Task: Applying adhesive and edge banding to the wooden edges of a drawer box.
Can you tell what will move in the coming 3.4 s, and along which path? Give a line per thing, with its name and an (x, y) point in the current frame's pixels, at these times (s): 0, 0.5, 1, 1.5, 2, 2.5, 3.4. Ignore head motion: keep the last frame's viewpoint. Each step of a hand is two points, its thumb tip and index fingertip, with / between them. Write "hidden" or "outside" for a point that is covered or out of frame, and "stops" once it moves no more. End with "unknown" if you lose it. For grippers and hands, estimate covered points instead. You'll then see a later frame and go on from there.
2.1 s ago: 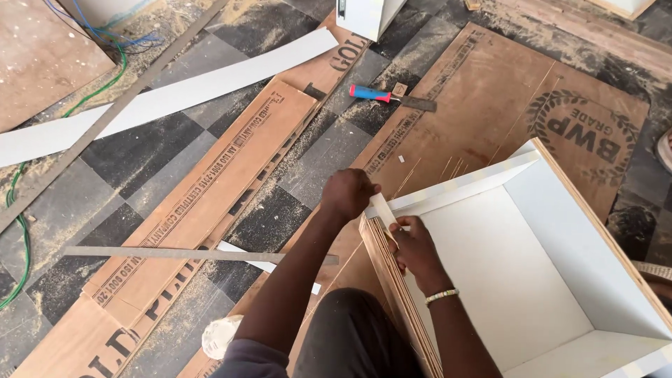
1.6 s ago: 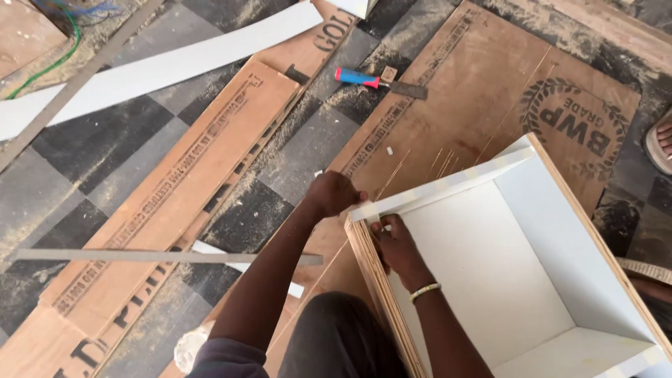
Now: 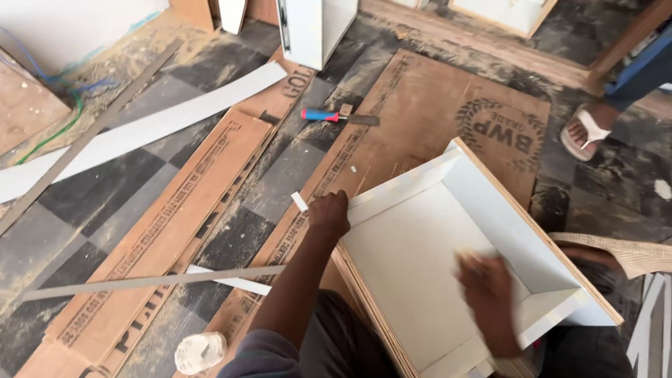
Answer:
white plywood drawer box: (457, 262) (457, 262) (457, 262) (457, 262) (457, 262) (457, 262) (435, 265)
masking tape roll: (468, 265) (459, 284) (449, 304) (367, 230) (351, 227) (353, 235) (502, 376)
left hand: (341, 218)/(339, 206) (350, 212)/(345, 208) (372, 230)/(369, 224) (363, 193)/(351, 197) (350, 193)/(329, 201) (354, 203)/(346, 197) (358, 211)/(343, 204)

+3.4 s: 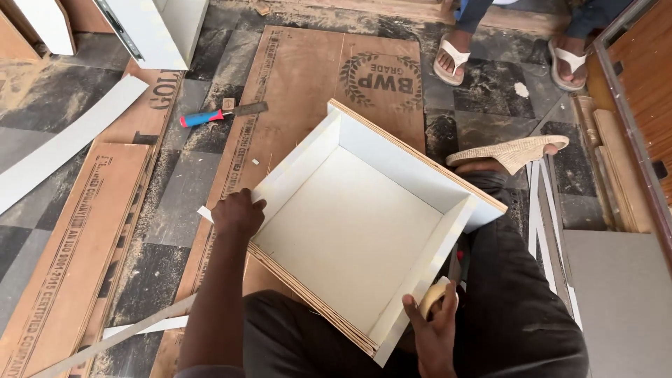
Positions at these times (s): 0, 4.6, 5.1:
white plywood drawer box: (362, 226) (352, 185) (352, 185)
masking tape roll: (434, 298) (401, 320) (401, 320)
long white edge banding strip: hidden (587, 345) (578, 287)
right hand: (406, 295)/(439, 277) outside (601, 318)/(604, 316)

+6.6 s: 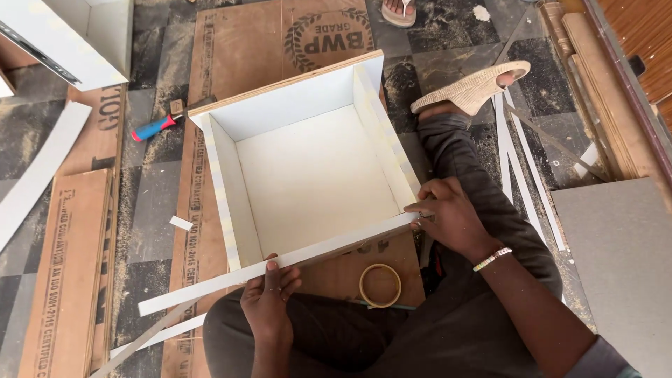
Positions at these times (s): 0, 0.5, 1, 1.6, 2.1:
long white edge banding strip: (281, 261) (285, 261) (295, 256) stops
left hand: (271, 262)/(277, 257) (279, 260)/(284, 261) (294, 265)/(307, 282) (373, 234)/(368, 222) (374, 232)/(368, 219)

